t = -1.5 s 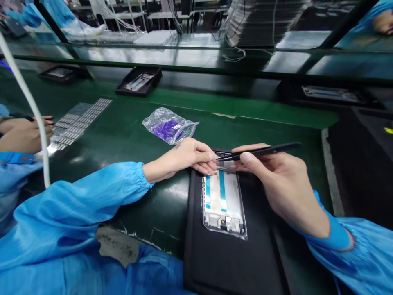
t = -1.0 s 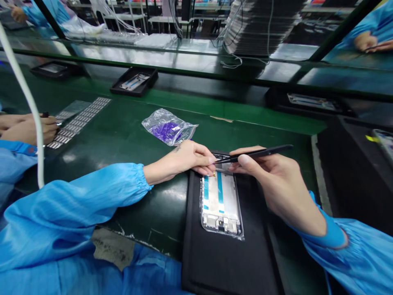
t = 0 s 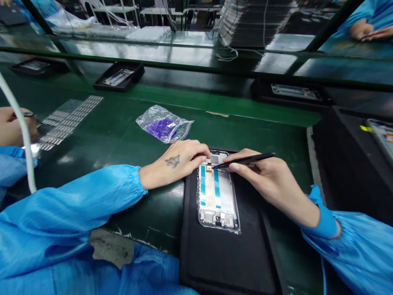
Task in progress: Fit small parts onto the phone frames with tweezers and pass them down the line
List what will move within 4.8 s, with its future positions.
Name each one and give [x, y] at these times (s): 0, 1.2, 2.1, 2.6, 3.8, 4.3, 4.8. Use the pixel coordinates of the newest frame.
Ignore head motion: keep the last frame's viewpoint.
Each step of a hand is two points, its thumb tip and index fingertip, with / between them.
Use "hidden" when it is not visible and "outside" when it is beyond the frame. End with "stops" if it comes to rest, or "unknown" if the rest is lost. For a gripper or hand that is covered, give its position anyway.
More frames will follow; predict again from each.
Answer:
black tweezers: [244, 161] [251, 157] [257, 151] [254, 164] [253, 156] [248, 146] [242, 145]
left hand: [206, 156]/[210, 160] [211, 164]/[207, 173] [218, 156]/[217, 161] [210, 175]/[204, 181] [215, 165]/[215, 171] [205, 144]/[205, 153] [213, 183]/[204, 176]
right hand: [228, 164]/[223, 167] [231, 159]/[225, 163] [249, 147]/[239, 146] [229, 169]/[221, 167] [232, 159]/[225, 162] [235, 146]/[231, 144] [225, 147]/[221, 144]

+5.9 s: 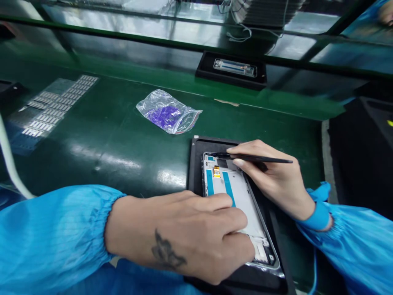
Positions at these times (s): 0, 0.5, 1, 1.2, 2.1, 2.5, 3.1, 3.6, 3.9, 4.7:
black tweezers: [255, 158] [254, 147] [252, 149] [252, 147] [253, 144] [252, 147] [252, 149] [252, 149] [255, 144] [254, 153]
left hand: [238, 247]/[222, 248] [236, 245]/[220, 248] [236, 246]/[219, 246] [235, 247]/[219, 247] [235, 250]/[219, 246] [234, 253]/[219, 248] [235, 253]/[217, 245] [233, 251]/[217, 246] [234, 252]/[218, 246] [229, 256]/[223, 248]
right hand: [235, 160]/[226, 152] [234, 149]/[228, 152] [234, 151]/[228, 152] [234, 149]/[229, 151] [234, 146]/[229, 148] [234, 149]/[229, 151] [234, 151]/[228, 151] [234, 151]/[229, 152] [236, 147]/[230, 148] [236, 153]/[229, 152]

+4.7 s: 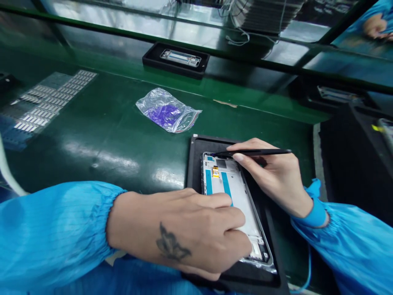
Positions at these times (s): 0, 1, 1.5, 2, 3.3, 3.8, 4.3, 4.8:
black tweezers: [252, 152] [245, 147] [260, 149] [248, 153] [292, 131] [281, 136] [311, 138] [276, 146]
silver phone frame with blue strips: [232, 205] [218, 197] stops
black foam tray: [176, 61] [176, 61] [175, 45] [235, 21] [352, 65] stops
silver phone frame with blue strips: [181, 58] [181, 58] [177, 44] [243, 18] [268, 77] stops
left hand: [227, 251]/[221, 245] [170, 82]/[171, 83] [148, 55]/[141, 49] [198, 27]/[195, 17] [243, 122]/[247, 133] [246, 132]/[241, 145] [228, 132]/[222, 142] [221, 143]/[219, 148]
right hand: [234, 153]/[228, 151] [233, 150]/[225, 152] [247, 147]/[235, 150] [240, 153]/[229, 153] [286, 124]/[269, 128] [279, 129]/[263, 130] [286, 137]/[276, 135] [263, 144]/[254, 140]

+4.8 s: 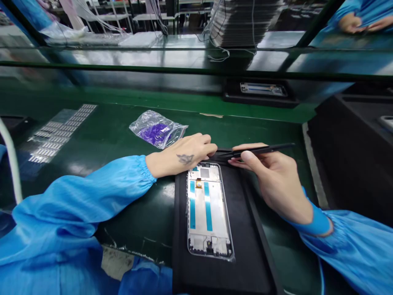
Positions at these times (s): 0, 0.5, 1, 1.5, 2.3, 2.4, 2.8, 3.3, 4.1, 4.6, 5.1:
black tweezers: [253, 152] [275, 146] [253, 150] [248, 150] [252, 149] [252, 150] [253, 148] [254, 150] [233, 154] [226, 163] [229, 166]
silver phone frame with blue strips: [208, 208] [208, 208] [208, 208] [208, 208] [208, 208] [208, 208] [208, 208] [208, 208] [210, 210] [213, 217] [214, 217]
left hand: [207, 153]/[206, 158] [219, 156]/[217, 161] [212, 161]/[222, 164] [211, 165]/[220, 166] [211, 167]/[233, 150] [211, 167]/[232, 150] [209, 168]/[235, 150] [212, 160]/[233, 141] [209, 256]/[198, 262] [216, 272]/[204, 277] [217, 275]/[200, 277]
right hand: [240, 151]/[234, 148] [251, 147]/[245, 145] [233, 153]/[229, 153] [231, 153]/[227, 156] [232, 155]/[229, 157] [232, 155]/[229, 158] [232, 154]/[230, 156] [232, 157]/[229, 158] [213, 158]/[208, 158] [211, 165]/[202, 163] [212, 168]/[204, 162]

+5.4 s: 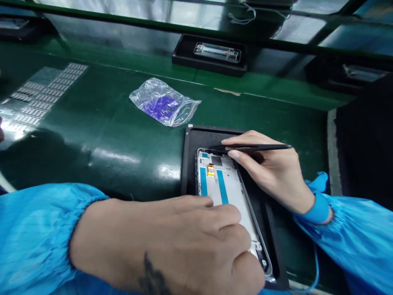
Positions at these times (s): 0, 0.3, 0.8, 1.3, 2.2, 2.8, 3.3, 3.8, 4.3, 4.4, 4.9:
black tweezers: [249, 147] [251, 145] [293, 132] outside [374, 194] outside outside [268, 144] [263, 148] [268, 148] [332, 149]
black foam tray: [231, 208] [231, 208] [234, 200] [256, 113] [239, 55] stops
silver phone frame with blue strips: [227, 205] [226, 202] [222, 187] [244, 106] [230, 53] stops
black foam tray: [211, 56] [211, 56] [211, 56] [211, 56] [224, 39] [234, 26] [247, 136] [257, 219] stops
silver phone frame with blue strips: [217, 52] [217, 52] [217, 52] [217, 52] hidden hidden hidden [248, 183] stops
left hand: [238, 268]/[214, 266] [231, 251]/[215, 256] [207, 251]/[202, 248] [225, 131]/[225, 134] unknown
right hand: [230, 150]/[219, 143] [233, 145]/[225, 139] [273, 131]/[266, 125] [377, 178]/[369, 168] [335, 184]/[322, 175] [366, 179]/[333, 166] outside/[373, 164] [246, 145]/[238, 138] [240, 150]/[232, 145] [244, 152]/[236, 146] [290, 146]/[284, 139]

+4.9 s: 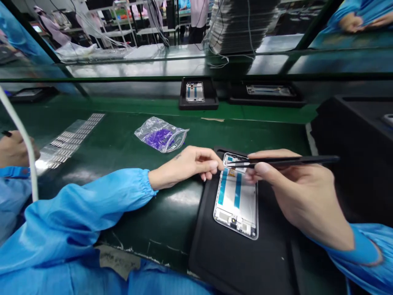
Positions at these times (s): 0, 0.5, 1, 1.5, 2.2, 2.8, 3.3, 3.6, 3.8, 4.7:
black tweezers: [281, 161] [264, 160] [257, 167] [247, 174] [277, 149] [245, 166] [240, 162] [243, 158] [250, 151] [248, 152]
left hand: [224, 162]/[221, 167] [226, 158]/[219, 172] [230, 165]/[213, 175] [233, 171]/[213, 180] [215, 156]/[216, 170] [207, 138]/[230, 162] [209, 141]/[230, 159] [210, 142]/[228, 158] [216, 146]/[226, 161] [219, 157]/[218, 168]
right hand: [253, 162]/[250, 157] [240, 161]/[237, 157] [232, 170]/[225, 164] [226, 179]/[217, 173] [255, 152]/[253, 149] [226, 167]/[219, 163] [221, 165]/[217, 164] [224, 161]/[222, 158] [235, 151]/[232, 152] [235, 153]/[233, 152]

